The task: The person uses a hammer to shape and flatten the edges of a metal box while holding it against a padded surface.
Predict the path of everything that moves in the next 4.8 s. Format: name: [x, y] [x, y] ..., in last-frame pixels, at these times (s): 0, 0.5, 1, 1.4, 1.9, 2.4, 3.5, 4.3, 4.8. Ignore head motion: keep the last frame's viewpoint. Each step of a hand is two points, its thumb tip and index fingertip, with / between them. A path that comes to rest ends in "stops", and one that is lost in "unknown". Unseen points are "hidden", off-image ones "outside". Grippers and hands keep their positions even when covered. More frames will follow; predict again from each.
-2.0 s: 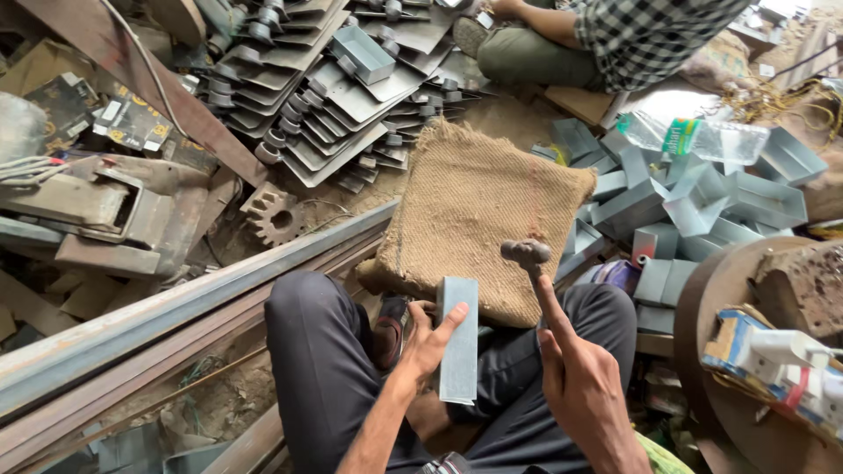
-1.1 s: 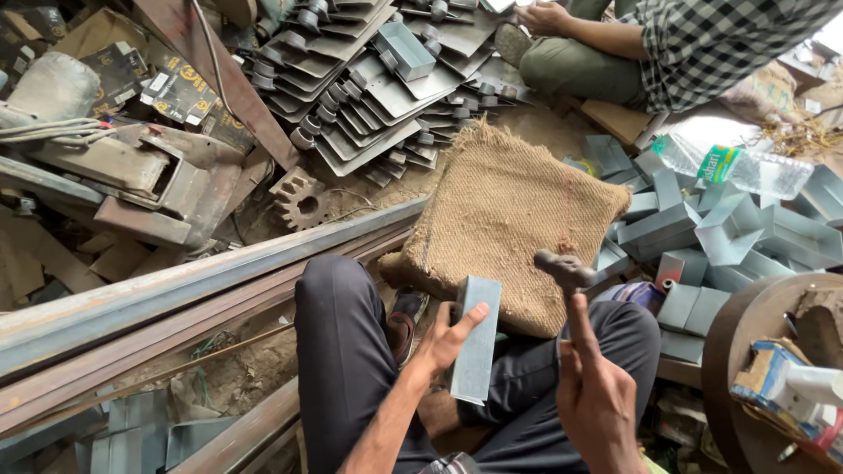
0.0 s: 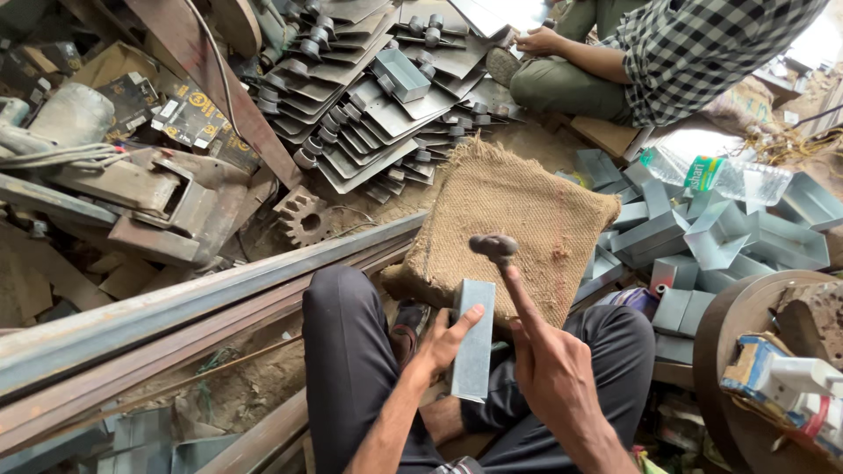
rectangular sheet-metal box: [473, 338] [482, 340] [503, 303] [539, 301] [538, 265] [487, 251] [513, 266] stops
ball-peen hammer: [512, 282] [513, 304] [587, 366] [590, 371] [599, 363] [595, 316] [571, 332] [574, 339] [565, 339]
left hand: [477, 313]/[460, 317] [489, 312]/[467, 321] [523, 352]/[481, 281] [559, 340]/[521, 255] [554, 309]/[554, 250] [486, 287]/[520, 231] [524, 310]/[524, 238] [539, 308]/[524, 244] [537, 302]/[504, 228]
right hand: [511, 329]/[514, 273] [525, 327]/[523, 273] [583, 388]/[595, 347] [594, 392]/[598, 350] [602, 385]/[608, 346] [597, 332]/[595, 327] [573, 346]/[563, 349] [576, 355]/[571, 358] [572, 356]/[567, 359]

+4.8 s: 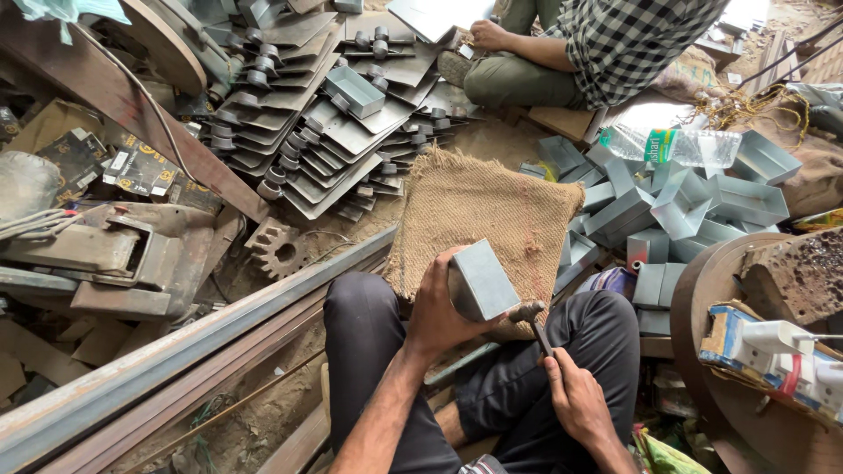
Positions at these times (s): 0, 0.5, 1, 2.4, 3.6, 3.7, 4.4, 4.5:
rectangular sheet-metal box: [479, 282] [466, 321] [461, 327] [464, 315] stops
ball-peen hammer: [543, 342] [543, 344] [541, 346] [539, 334] [548, 276] [548, 272] [542, 254] [541, 255]
left hand: [506, 315]/[463, 247] [471, 303]/[436, 281] [459, 301]/[435, 285] [468, 295]/[454, 271] [473, 294]/[454, 279] stops
right hand: [550, 359]/[548, 361] [547, 358]/[544, 359] [545, 362]/[543, 364] [544, 351]/[539, 340] [544, 295]/[541, 294] [545, 294]/[543, 291] [541, 279]/[540, 282] [540, 279]/[539, 281]

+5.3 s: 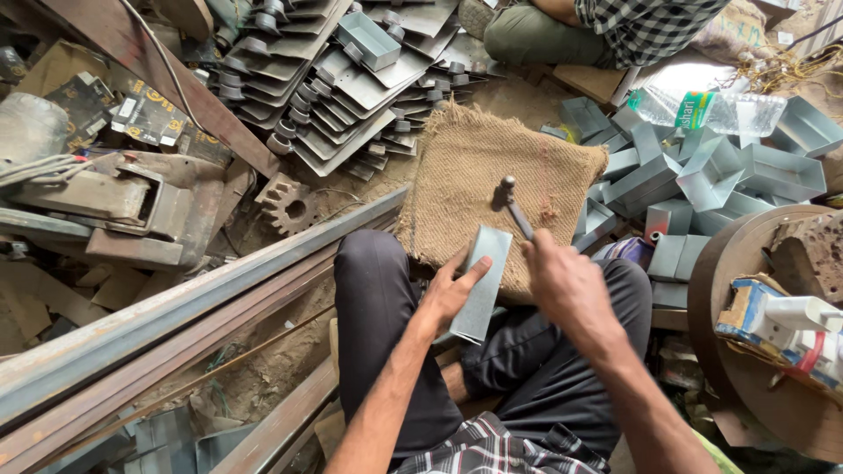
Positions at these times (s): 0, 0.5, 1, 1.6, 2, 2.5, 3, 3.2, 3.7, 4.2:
rectangular sheet-metal box: [481, 283] [477, 285] [475, 286] [471, 280] [479, 250] stops
ball-peen hammer: [524, 226] [561, 216] [574, 234] [539, 288] [537, 305] [557, 326] stops
left hand: [486, 264]/[464, 248] [484, 262]/[466, 251] [480, 261]/[465, 249] [472, 258]/[458, 237] [505, 284]/[449, 218] [505, 291]/[451, 225] stops
right hand: [524, 250]/[537, 264] [562, 241]/[560, 249] [567, 263]/[567, 267] [539, 295]/[533, 308] [532, 306]/[526, 315] [635, 316]/[627, 353] [650, 399]/[689, 414] [660, 384]/[696, 400] [684, 368]/[709, 381] [667, 348]/[678, 356]

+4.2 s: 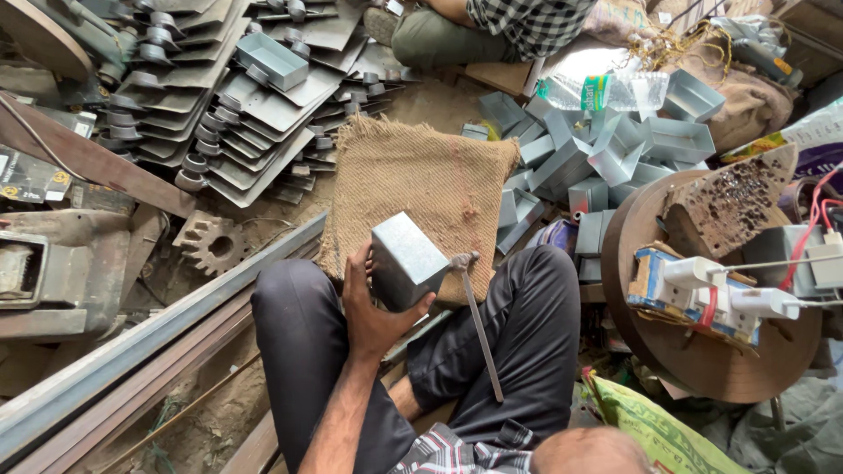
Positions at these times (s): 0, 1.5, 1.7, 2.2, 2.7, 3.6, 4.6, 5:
rectangular sheet-metal box: [407, 262] [429, 264] [428, 271] [412, 283] [423, 290] [397, 264] [377, 255] [411, 257]
ball-peen hammer: [481, 328] [511, 310] [508, 308] [508, 294] [547, 251] [494, 299] [484, 246] [526, 300]
left hand: [434, 293]/[374, 240] [428, 260]/[437, 243] [454, 259]/[429, 262] [450, 278]/[413, 263] [443, 288]/[422, 273] [420, 257]/[381, 211] [401, 283]/[380, 218] [424, 304]/[366, 218]
right hand: [575, 335]/[587, 341] [506, 326]/[525, 336] [507, 323]/[527, 335] [518, 319]/[527, 316] [549, 299]/[544, 276] [505, 335]/[503, 335] [494, 269]/[492, 270] [537, 326]/[524, 337]

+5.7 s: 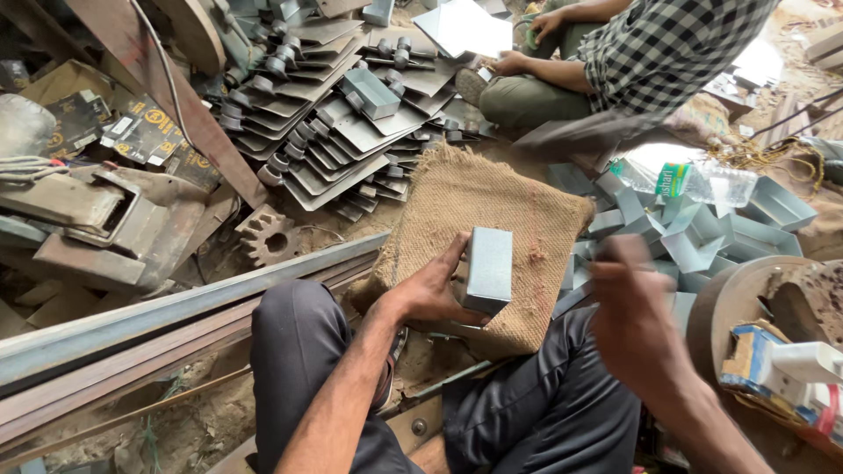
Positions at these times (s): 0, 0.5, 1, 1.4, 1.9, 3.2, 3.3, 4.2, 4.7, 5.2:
ball-peen hammer: [603, 198] [528, 257] [540, 240] [543, 242] [539, 217] [619, 255] [674, 247] [593, 321] [624, 343] [576, 345]
right hand: [609, 259]/[607, 260] [575, 288]/[568, 287] [596, 274]/[601, 296] [551, 287]/[567, 295] [569, 275]/[583, 290] [627, 309]/[618, 328] [665, 309]/[651, 323] [606, 370]/[604, 372] [623, 398]/[614, 396] [589, 388]/[582, 398]

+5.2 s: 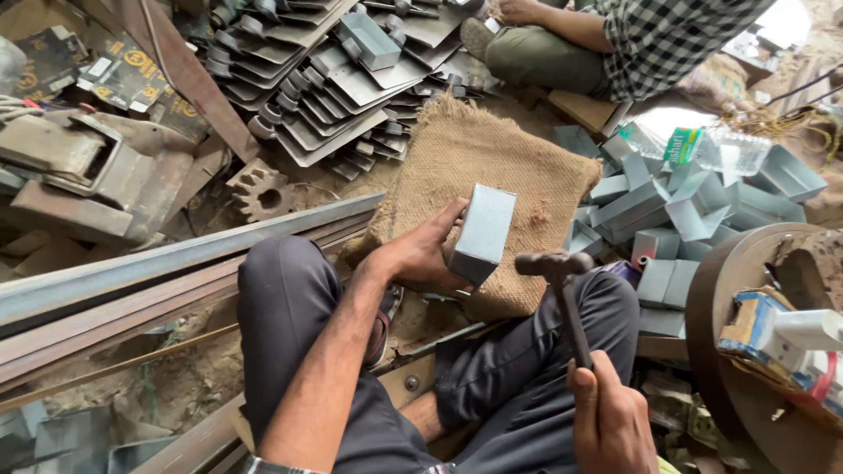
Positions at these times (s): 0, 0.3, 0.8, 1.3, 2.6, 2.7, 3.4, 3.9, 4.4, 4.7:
rectangular sheet-metal box: [482, 234] [478, 232] [470, 230] [478, 222] [479, 224] [480, 225] [467, 235] [429, 183] [443, 200] [442, 201]
ball-peen hammer: [573, 323] [578, 301] [548, 233] [529, 208] [626, 285] [679, 284] [614, 325] [585, 320] [529, 307] [472, 262]
left hand: [466, 291]/[478, 204] [477, 289]/[467, 194] [481, 277]/[452, 199] [487, 269]/[461, 188] [501, 213]/[484, 191] [497, 211]/[479, 193] [464, 258]/[424, 185] [423, 207]/[400, 136] [458, 243]/[445, 194] [444, 233]/[441, 196]
right hand: [584, 366]/[575, 375] [551, 351]/[549, 362] [509, 253]/[503, 253] [511, 235]/[506, 244] [620, 332]/[639, 291] [664, 338]/[692, 308] [580, 373]/[607, 342] [564, 359]/[577, 331] [532, 337]/[534, 313] [479, 303]/[482, 259]

